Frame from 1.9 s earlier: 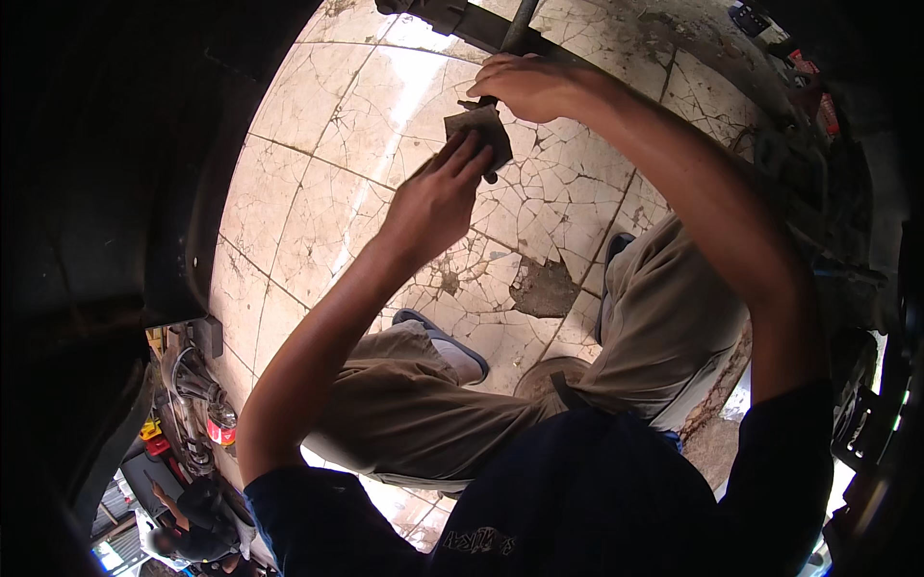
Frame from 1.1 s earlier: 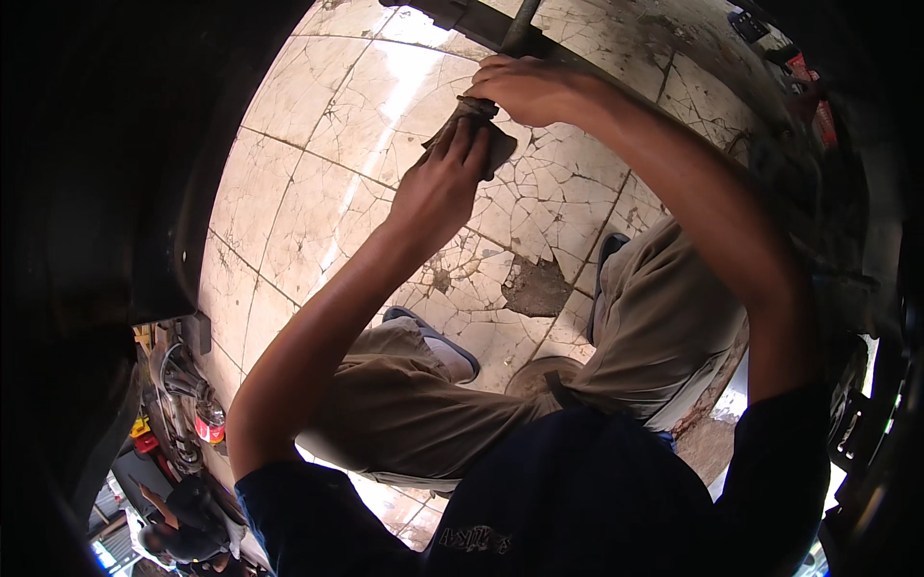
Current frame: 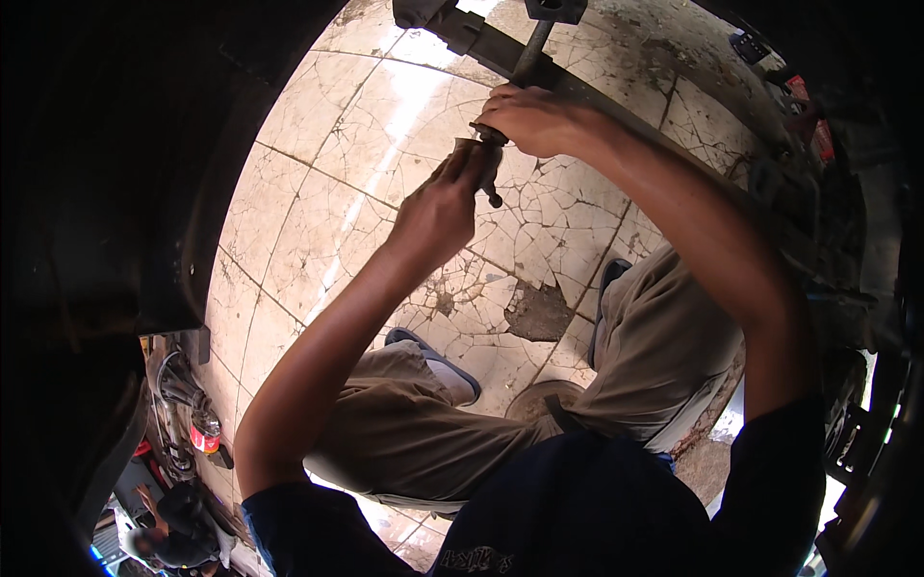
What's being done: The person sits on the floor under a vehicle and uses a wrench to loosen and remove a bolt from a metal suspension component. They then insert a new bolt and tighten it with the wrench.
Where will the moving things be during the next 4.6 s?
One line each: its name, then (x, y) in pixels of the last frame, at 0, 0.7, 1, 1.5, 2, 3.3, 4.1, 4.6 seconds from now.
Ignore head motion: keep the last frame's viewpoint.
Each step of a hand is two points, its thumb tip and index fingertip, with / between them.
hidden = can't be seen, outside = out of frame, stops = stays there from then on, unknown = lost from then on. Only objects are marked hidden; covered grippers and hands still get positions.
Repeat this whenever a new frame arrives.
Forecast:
piece of brown sandpaper: (475, 163) (478, 167) (480, 168) (472, 167) (482, 171) (451, 167) (464, 170) (467, 170)
right hand: (523, 129)/(486, 125) (522, 129)/(487, 125) (521, 130)/(486, 122) (524, 132)/(487, 127) (524, 136)/(489, 125) (499, 142)/(482, 134) stops

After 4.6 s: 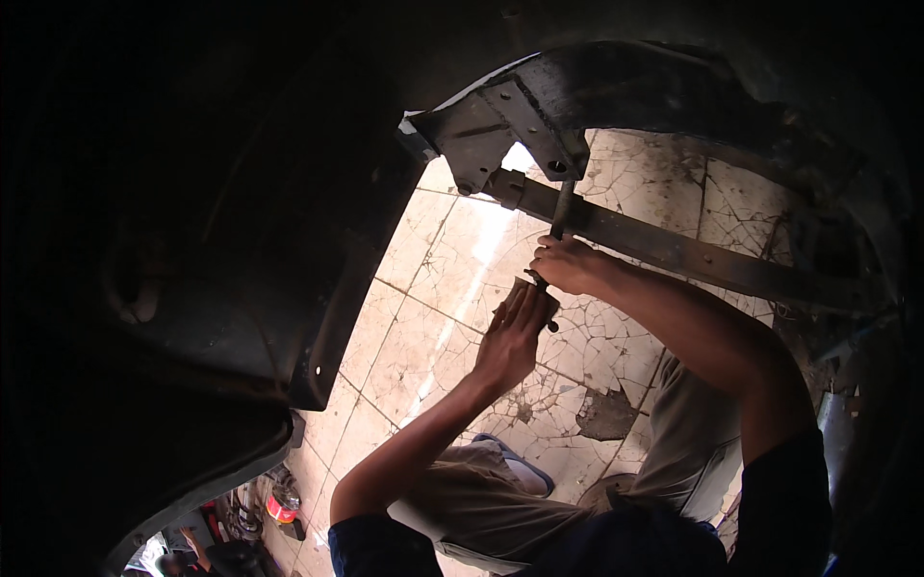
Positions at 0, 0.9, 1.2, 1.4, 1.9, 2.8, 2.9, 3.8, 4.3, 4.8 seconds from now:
right hand: (551, 272)/(544, 272) (550, 271)/(548, 271) (552, 272)/(542, 270) (550, 270)/(547, 268) (554, 270)/(547, 270) (567, 268)/(544, 263) stops

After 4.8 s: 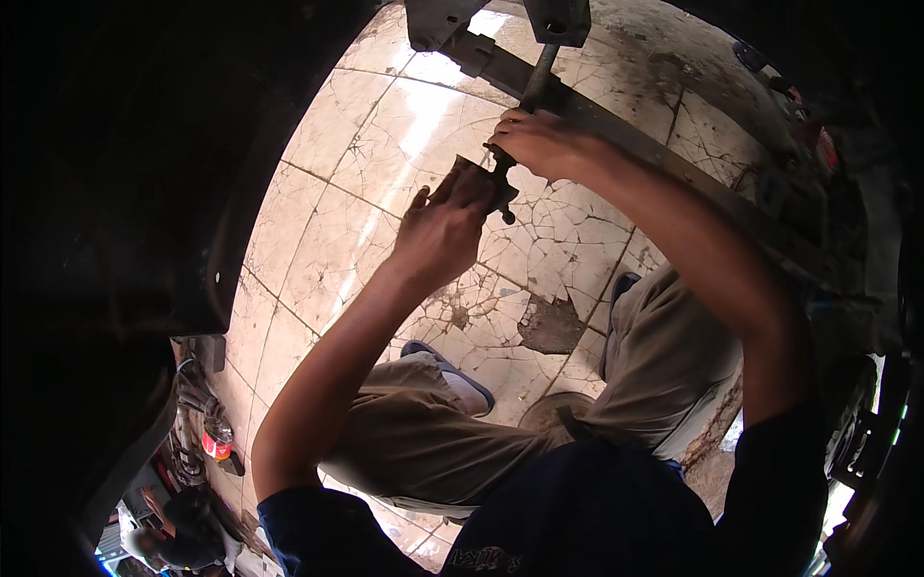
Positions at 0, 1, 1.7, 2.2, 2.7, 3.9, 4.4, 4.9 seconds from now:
piece of brown sandpaper: (474, 186) (484, 177) (491, 173) (481, 180) (486, 187) (486, 185) (485, 184) (485, 176)
left hand: (474, 215)/(491, 184) (483, 198)/(494, 167) (476, 182)/(481, 167) (479, 188)/(484, 169) (477, 190)/(483, 175) (473, 194)/(482, 178) (483, 187)/(488, 172) (483, 181)/(489, 170)
right hand: (534, 152)/(497, 141) (534, 141)/(498, 130) (514, 149)/(507, 151) (517, 150)/(506, 150) (520, 149)/(501, 149) (514, 148)/(505, 150) (533, 150)/(501, 146) (531, 148)/(501, 143)

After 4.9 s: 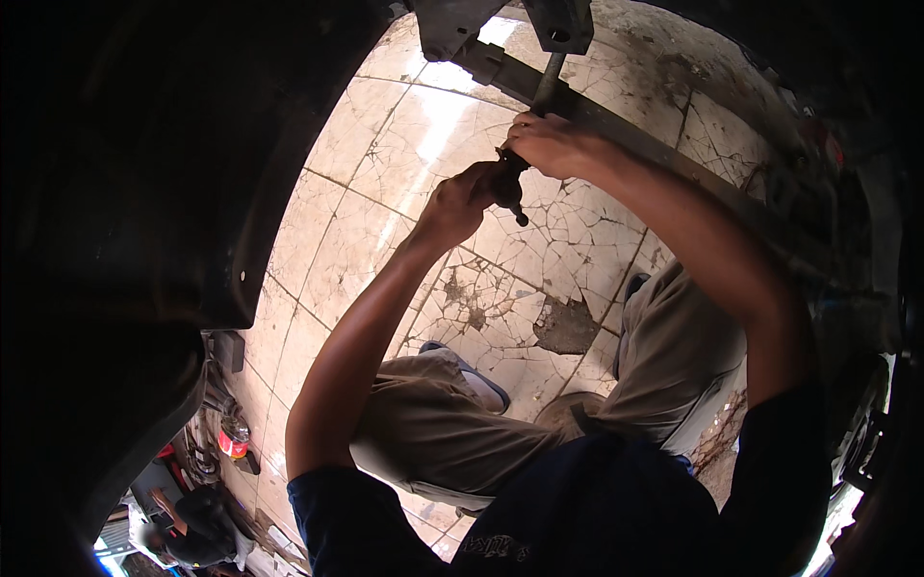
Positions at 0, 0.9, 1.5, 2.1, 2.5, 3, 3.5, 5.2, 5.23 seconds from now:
piece of brown sandpaper: (498, 180) (498, 187) (496, 189) (491, 180) (495, 195) (494, 195) (493, 185) (499, 213) (498, 217)
left hand: (497, 186)/(502, 175) (496, 192)/(500, 178) (496, 196)/(497, 176) (491, 186)/(492, 172) (492, 195)/(495, 182) (499, 201)/(497, 187) (491, 189)/(496, 179) (494, 196)/(496, 194) (495, 200)/(497, 199)
right hand: (543, 154)/(514, 149) (538, 156)/(513, 155) (532, 157)/(515, 156) (524, 158)/(518, 160) (518, 161)/(516, 160) (524, 158)/(518, 159) (527, 157)/(518, 159) (536, 162)/(517, 160) (536, 163)/(516, 160)

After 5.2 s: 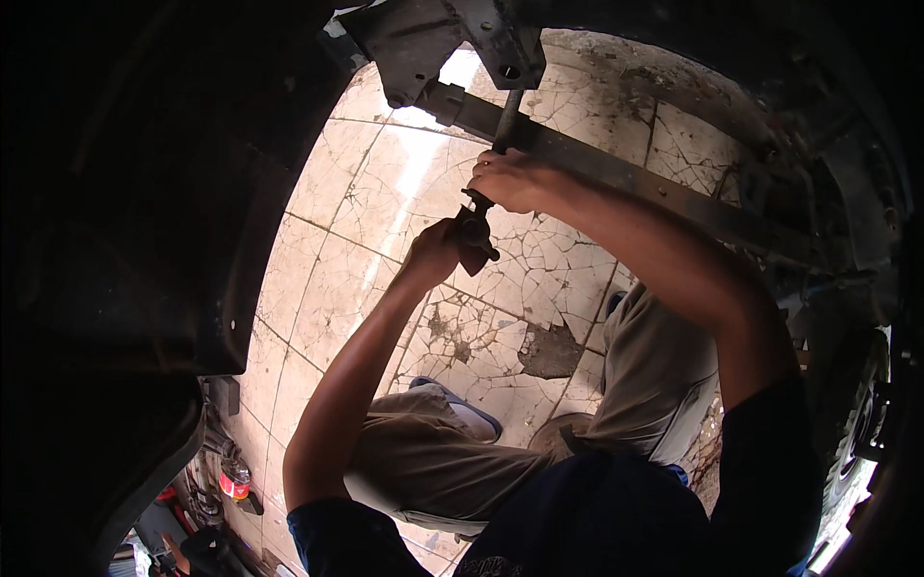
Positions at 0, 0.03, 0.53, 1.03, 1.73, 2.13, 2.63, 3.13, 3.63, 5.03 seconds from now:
piece of brown sandpaper: (471, 245) (470, 249) (463, 219) (467, 236) (465, 231) (459, 226) (470, 241) (456, 222) (465, 235) (471, 247)

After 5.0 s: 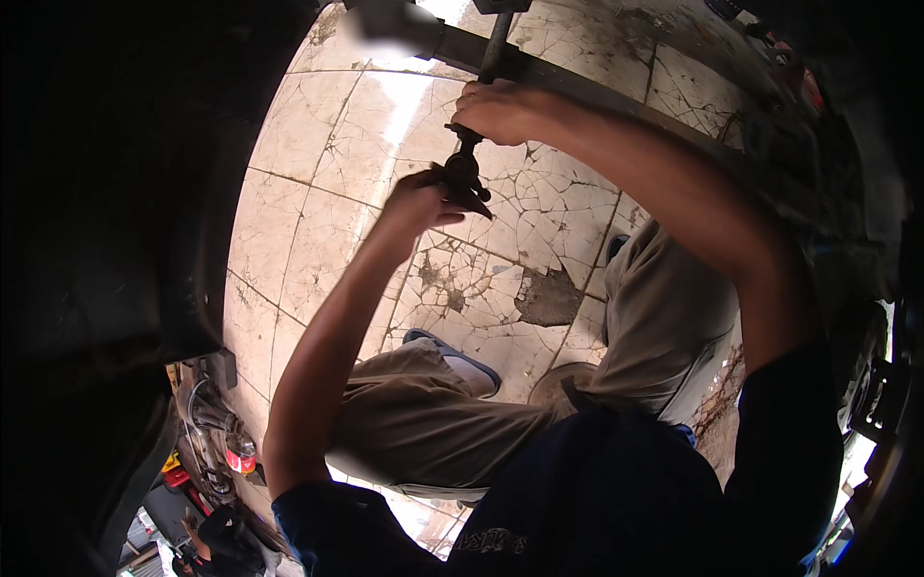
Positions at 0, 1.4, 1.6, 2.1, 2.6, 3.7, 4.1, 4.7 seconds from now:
piece of brown sandpaper: (459, 192) (455, 182) (411, 147) (405, 135) (401, 112) (439, 142) (449, 166) (458, 188)
left hand: (440, 184)/(456, 178) (445, 178)/(463, 174) (395, 153)/(402, 143) (390, 126)/(383, 108) (408, 136)/(383, 111) (454, 161)/(439, 138) (449, 176)/(447, 158) (436, 190)/(447, 155)
right hand: (493, 128)/(474, 126) (497, 126)/(470, 123) (498, 127)/(460, 117) (434, 129)/(407, 100) (411, 127)/(405, 115) (448, 154)/(442, 143) (471, 163)/(453, 153) (485, 162)/(472, 155)

